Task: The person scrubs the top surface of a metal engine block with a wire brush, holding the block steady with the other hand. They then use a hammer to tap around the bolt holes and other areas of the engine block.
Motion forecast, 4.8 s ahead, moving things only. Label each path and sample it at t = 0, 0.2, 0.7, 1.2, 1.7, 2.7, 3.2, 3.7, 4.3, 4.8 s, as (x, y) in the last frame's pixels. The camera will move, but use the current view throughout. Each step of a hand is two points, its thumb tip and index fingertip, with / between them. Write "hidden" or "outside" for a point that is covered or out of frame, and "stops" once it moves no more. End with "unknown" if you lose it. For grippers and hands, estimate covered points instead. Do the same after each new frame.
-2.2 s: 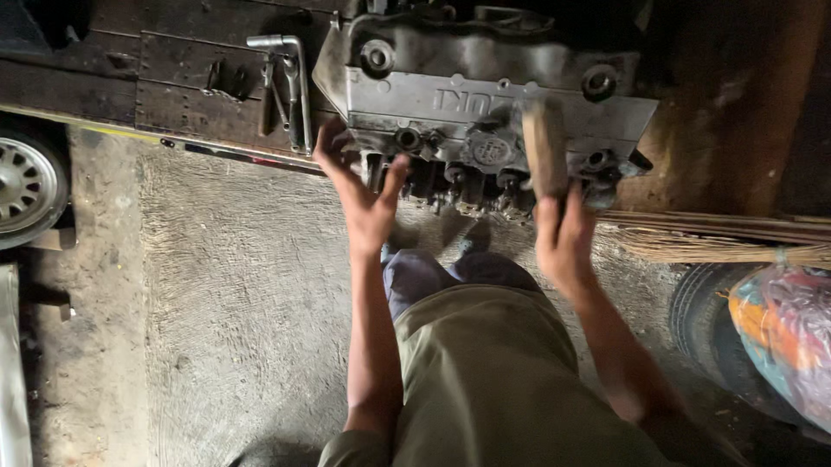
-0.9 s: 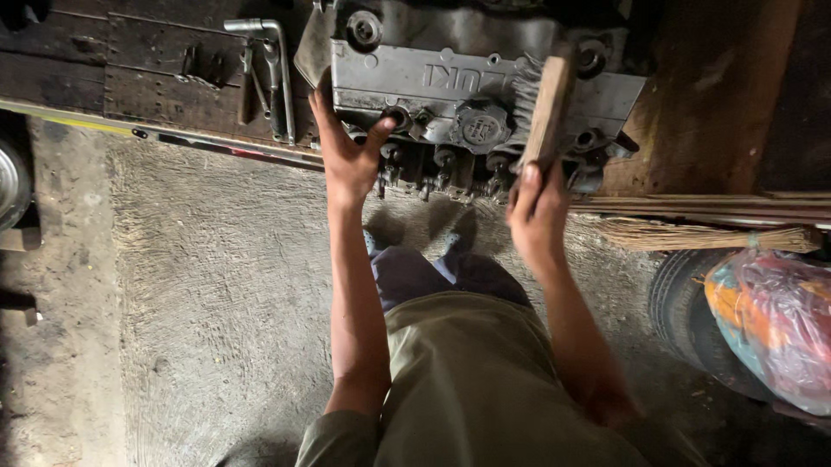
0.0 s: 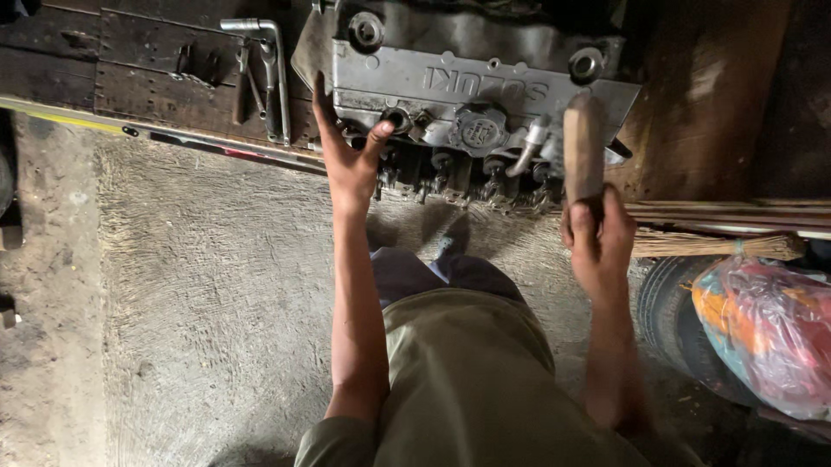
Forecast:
wooden-handled wire brush: (583, 153) (528, 156) (549, 150) (543, 177) (542, 155) (537, 128) (530, 109) (534, 106) (540, 168) (542, 160)
left hand: (396, 124)/(316, 75) (401, 124)/(345, 82) (402, 121)/(347, 81) (401, 125)/(328, 76) (399, 121)/(337, 71) (396, 122)/(335, 70) (394, 122)/(333, 70) (392, 118)/(319, 70) (394, 117)/(328, 64) (394, 116)/(326, 63)
right hand: (578, 203)/(571, 203) (530, 201)/(556, 171) (554, 187)/(572, 142) (547, 205)/(564, 162) (536, 183)/(562, 142) (526, 166)/(553, 125) (521, 153)/(553, 111) (524, 159)/(556, 114) (529, 194)/(558, 153) (529, 187)/(562, 146)

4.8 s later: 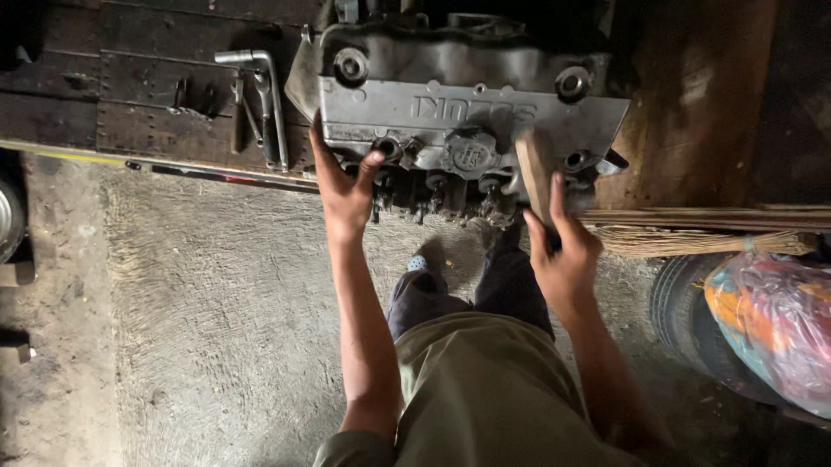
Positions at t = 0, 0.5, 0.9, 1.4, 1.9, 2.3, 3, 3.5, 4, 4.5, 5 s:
wooden-handled wire brush: (536, 182) (537, 150) (621, 115) (614, 151) (579, 142) (571, 124) (551, 187) (552, 154) (565, 111) (559, 135) (536, 192)
left hand: (387, 149)/(319, 102) (385, 146)/(317, 101) (380, 147)/(318, 102) (378, 150)/(318, 102) (378, 147)/(315, 101) (377, 149)/(313, 104) (455, 170)/(427, 120) (465, 184)/(452, 138) (411, 167)/(394, 138) (393, 165)/(391, 154) (395, 162)/(395, 149)
right hand: (525, 209)/(554, 168) (525, 191)/(554, 150) (582, 159)/(591, 142) (606, 168)/(624, 153) (568, 169)/(619, 132) (553, 154)/(597, 116) (534, 195)/(571, 163) (537, 169)/(577, 131) (543, 142)/(589, 98) (534, 166)/(583, 132) (516, 202)/(562, 175)

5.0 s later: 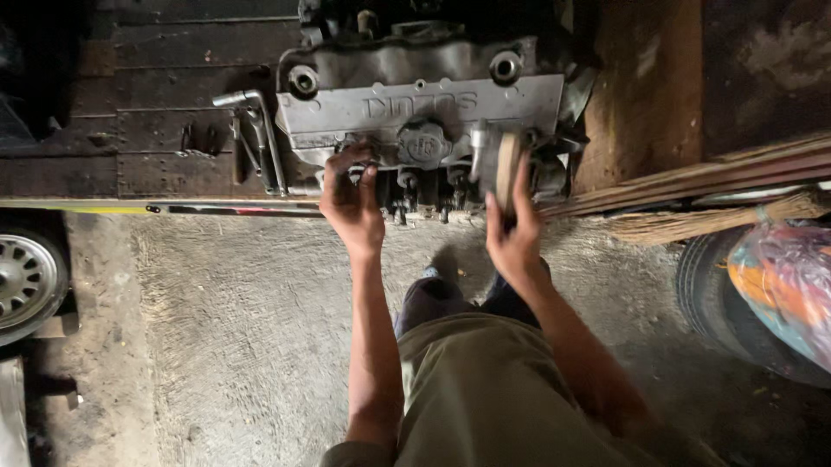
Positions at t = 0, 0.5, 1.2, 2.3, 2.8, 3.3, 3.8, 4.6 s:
wooden-handled wire brush: (506, 179) (522, 178) (540, 123) (542, 125) (567, 147) (548, 70) (550, 59) (544, 78)
left hand: (371, 167)/(367, 155) (370, 165)/(366, 154) (461, 155)/(416, 90) (463, 162)/(425, 73) (467, 165)/(424, 75) (472, 163)/(426, 78) stops
right hand: (491, 192)/(526, 158) (509, 192)/(536, 155) (522, 143)/(562, 100) (546, 144)/(564, 102) (565, 148)/(582, 118) (539, 70)/outside (541, 54)/outside (536, 91)/(553, 24)

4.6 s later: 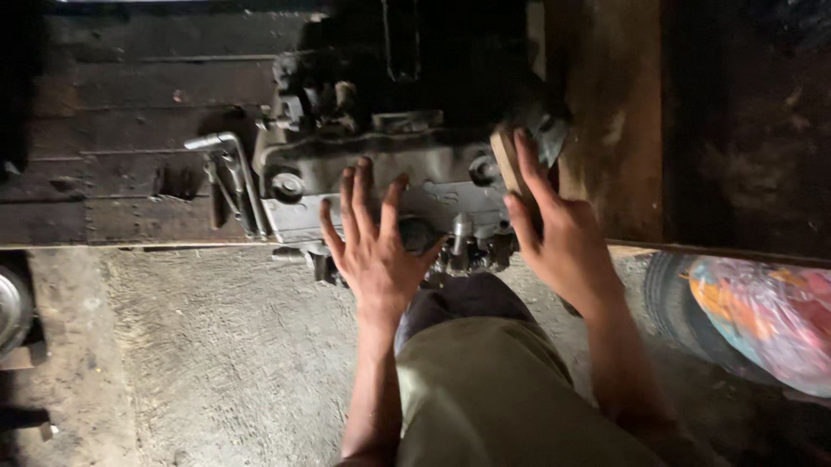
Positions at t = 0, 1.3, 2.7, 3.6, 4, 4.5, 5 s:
wooden-handled wire brush: (513, 182) (511, 175) (490, 173) (499, 204) (513, 203) (490, 194) (477, 178)
right hand: (506, 193)/(520, 131) (501, 194)/(515, 132) (479, 185)/(495, 128) (492, 215)/(497, 156) (501, 221)/(500, 161) (488, 215)/(473, 156) (477, 206)/(462, 147)

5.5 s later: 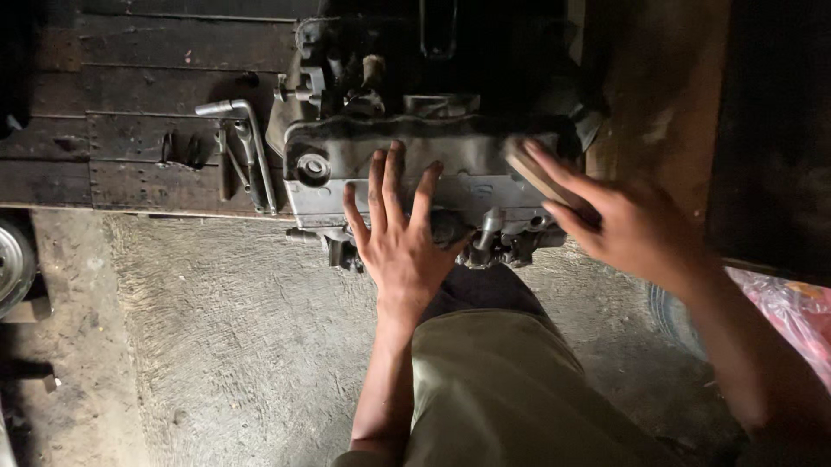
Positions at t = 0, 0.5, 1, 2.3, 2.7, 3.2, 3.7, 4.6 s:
wooden-handled wire brush: (548, 185) (551, 192) (528, 168) (604, 142) (588, 125) (588, 115) (608, 168) (584, 131)
left hand: (479, 236)/(431, 161) (474, 232)/(429, 159) (480, 232)/(439, 158) (511, 202)/(481, 152) (471, 184)/(456, 143) (464, 179)/(450, 140) stops
right hand: (543, 213)/(525, 150) (541, 216)/(531, 150) (536, 200)/(522, 137) (595, 148)/(611, 85) (579, 138)/(592, 73) (584, 136)/(596, 79) (598, 172)/(612, 101) (578, 145)/(590, 89)

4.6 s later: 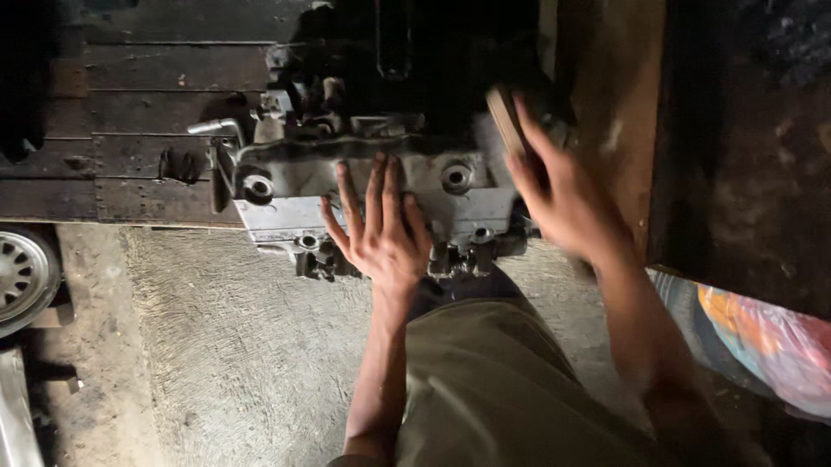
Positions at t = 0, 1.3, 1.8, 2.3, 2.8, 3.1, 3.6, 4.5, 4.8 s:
wooden-handled wire brush: (515, 143) (474, 141) (525, 160) (505, 173) (528, 130) (499, 181) (586, 197) (522, 149) (514, 175)
left hand: (403, 191)/(390, 157) (401, 190)/(388, 155) (400, 187)/(389, 154) (402, 188)/(391, 156) (393, 191)/(388, 153) (390, 193)/(388, 154) (396, 205)/(393, 156) (388, 202)/(392, 156) (389, 202)/(391, 155)
right hand: (507, 157)/(521, 102) (476, 166)/(473, 104) (524, 180)/(529, 149) (505, 186)/(483, 151) (542, 142)/(497, 118) (510, 195)/(505, 158) (572, 188)/(586, 171) (509, 140)/(530, 98) (499, 169)/(526, 107)

